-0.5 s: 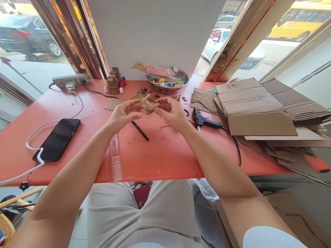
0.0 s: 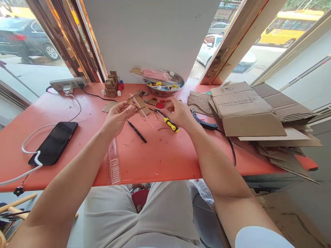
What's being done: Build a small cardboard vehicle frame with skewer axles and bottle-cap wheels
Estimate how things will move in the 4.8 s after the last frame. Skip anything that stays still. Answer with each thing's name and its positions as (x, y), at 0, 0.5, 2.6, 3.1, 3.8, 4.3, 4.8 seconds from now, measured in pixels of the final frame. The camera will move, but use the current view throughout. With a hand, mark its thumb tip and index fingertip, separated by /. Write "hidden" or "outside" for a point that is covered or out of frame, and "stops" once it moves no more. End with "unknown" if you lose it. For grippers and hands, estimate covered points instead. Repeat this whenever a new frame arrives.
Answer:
small cardboard vehicle frame: (137, 106) (138, 102) (129, 97) (129, 99) (135, 104) (134, 104) (140, 108)
black scissors: (172, 112) (172, 110) (158, 111) (152, 121) (150, 120) (155, 123) (158, 129)
left hand: (136, 106)/(136, 106) (133, 106)/(131, 98) (129, 103)/(121, 92) (130, 103)/(125, 100) (139, 111)/(130, 106) (130, 102)/(129, 104) (139, 113)/(137, 105)
right hand: (158, 113)/(161, 106) (174, 115)/(173, 114) (142, 106)/(153, 119) (132, 111)/(149, 129) (131, 114)/(149, 128) (148, 124)/(154, 128) (142, 115)/(144, 105)

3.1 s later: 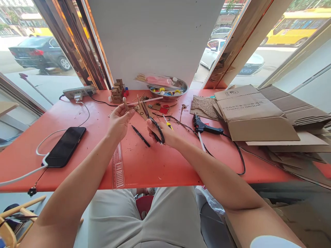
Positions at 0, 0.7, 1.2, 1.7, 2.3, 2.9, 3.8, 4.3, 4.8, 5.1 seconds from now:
small cardboard vehicle frame: (133, 105) (139, 110) (137, 109) (143, 113) (147, 116) (147, 117) (147, 117) (138, 106) (134, 103) (133, 103)
black scissors: (154, 126) (153, 125) (158, 127) (160, 134) stops
hot glue gun: (203, 127) (203, 127) (203, 127) (203, 127) (203, 127) (203, 127) (203, 127) (201, 125) (200, 113) (191, 96)
left hand: (134, 109)/(130, 105) (143, 116)/(134, 111) (134, 107)/(133, 110) (142, 118)/(141, 110) (145, 121)/(142, 110) (146, 121)/(142, 110) (147, 123)/(141, 111) (133, 106)/(134, 109) (128, 102)/(131, 105) (127, 102)/(130, 106)
right hand: (136, 116)/(152, 134) (135, 119)/(152, 132) (151, 128)/(157, 132) (146, 120)/(147, 110) (147, 122)/(149, 111) (147, 122)/(149, 112) (147, 122)/(149, 112) (195, 123)/(200, 118) (195, 119)/(201, 115) (176, 102)/(175, 104)

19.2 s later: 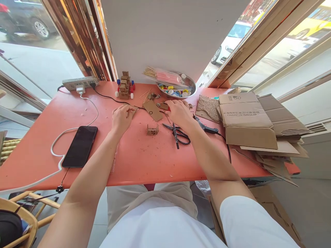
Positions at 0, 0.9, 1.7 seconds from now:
right hand: (168, 110)/(162, 105) (145, 99)/(140, 103) (144, 82)/(145, 80)

